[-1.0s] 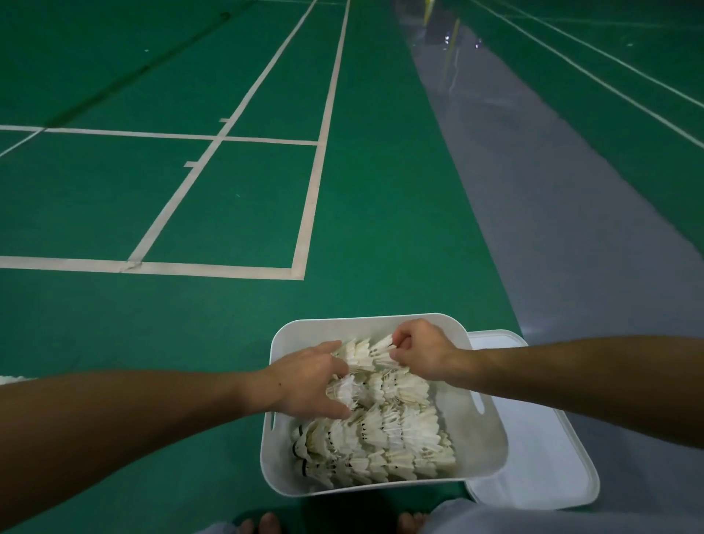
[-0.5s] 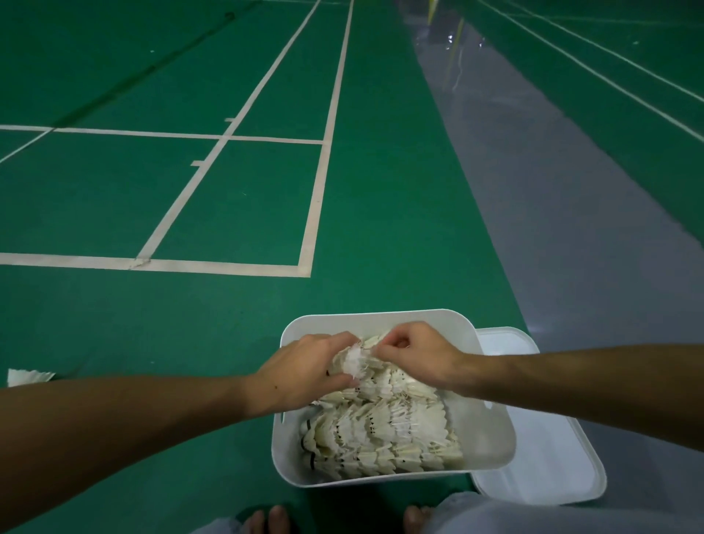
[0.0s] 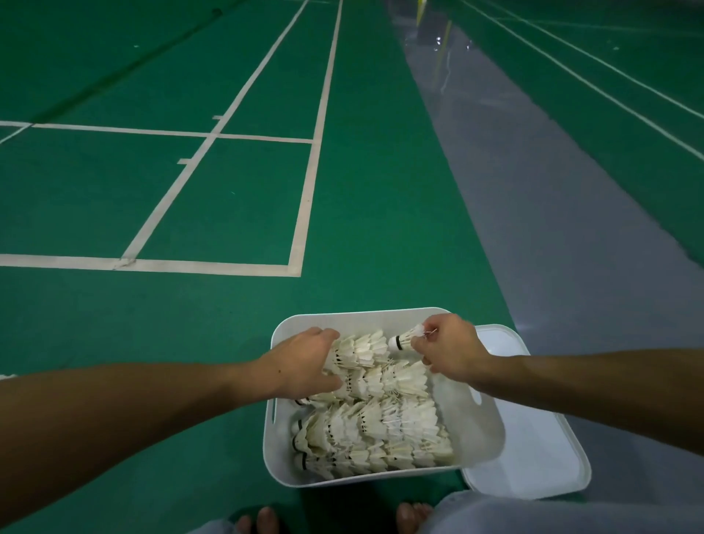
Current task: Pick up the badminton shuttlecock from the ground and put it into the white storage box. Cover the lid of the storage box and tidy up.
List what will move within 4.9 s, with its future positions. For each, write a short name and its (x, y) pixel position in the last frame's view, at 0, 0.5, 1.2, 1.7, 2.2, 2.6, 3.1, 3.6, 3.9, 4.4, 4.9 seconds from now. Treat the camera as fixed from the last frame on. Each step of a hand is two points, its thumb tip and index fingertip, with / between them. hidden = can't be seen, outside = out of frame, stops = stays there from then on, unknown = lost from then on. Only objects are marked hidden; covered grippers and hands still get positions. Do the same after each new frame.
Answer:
white feather shuttlecock: (409, 339) (385, 348) hidden hidden hidden hidden hidden hidden hidden hidden hidden
white feather shuttlecock: (5, 377) (5, 377) (5, 377) (2, 389) (122, 330) (320, 299) (441, 341) (409, 342) (405, 345) hidden hidden
stack of nested shuttlecocks: (354, 351) (351, 353) hidden hidden hidden (344, 374) (367, 354) (371, 350) (369, 352) (383, 363) (383, 363)
left hand: (344, 377)/(339, 328) (335, 366)/(333, 331) (155, 377)/(154, 378) (4, 404)/outside (118, 355)/(108, 343) (306, 326)/(303, 302) (360, 381)/(351, 340) (349, 366)/(350, 336) (348, 364)/(350, 338) (463, 394)/(474, 371) (567, 490)/(538, 448)
right hand: (418, 339)/(420, 344) (393, 357)/(394, 357) (251, 359)/(248, 355) (105, 382)/(104, 383) (168, 344)/(171, 334) (322, 327)/(323, 311) (456, 348)/(465, 354) (430, 353)/(428, 356) (415, 352)/(412, 357) (507, 357)/(498, 343) (567, 427)/(563, 415)

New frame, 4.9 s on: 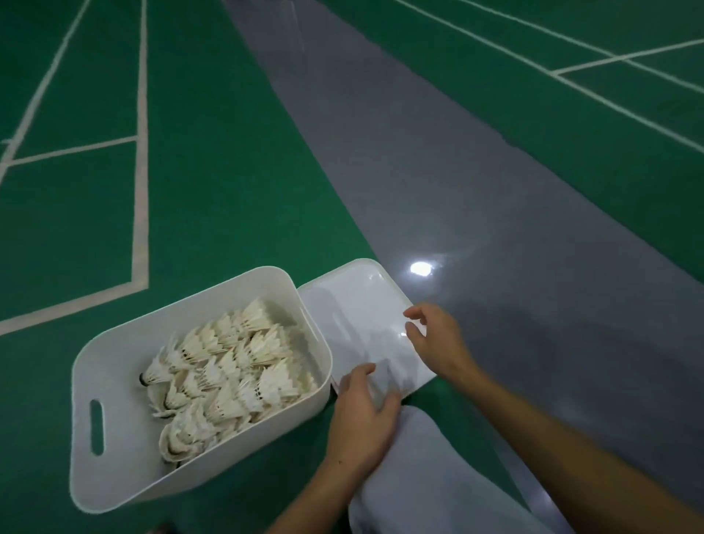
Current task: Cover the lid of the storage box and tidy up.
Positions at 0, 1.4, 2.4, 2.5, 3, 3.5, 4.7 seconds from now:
white storage box lid: (361, 328) (232, 228) (181, 349) (186, 361) (204, 372) (212, 369) (207, 368)
left hand: (397, 381)/(377, 356) (89, 286)/(119, 266) (34, 431)/(26, 404) (49, 441)/(40, 414) (86, 441)/(85, 427) (116, 422)/(83, 432) (173, 386)/(142, 348)
right hand: (410, 326)/(406, 317) (318, 227)/(284, 216) (293, 317)/(297, 303) (290, 326)/(300, 306) (299, 333)/(310, 314) (308, 324)/(314, 319) (230, 344)/(232, 300)

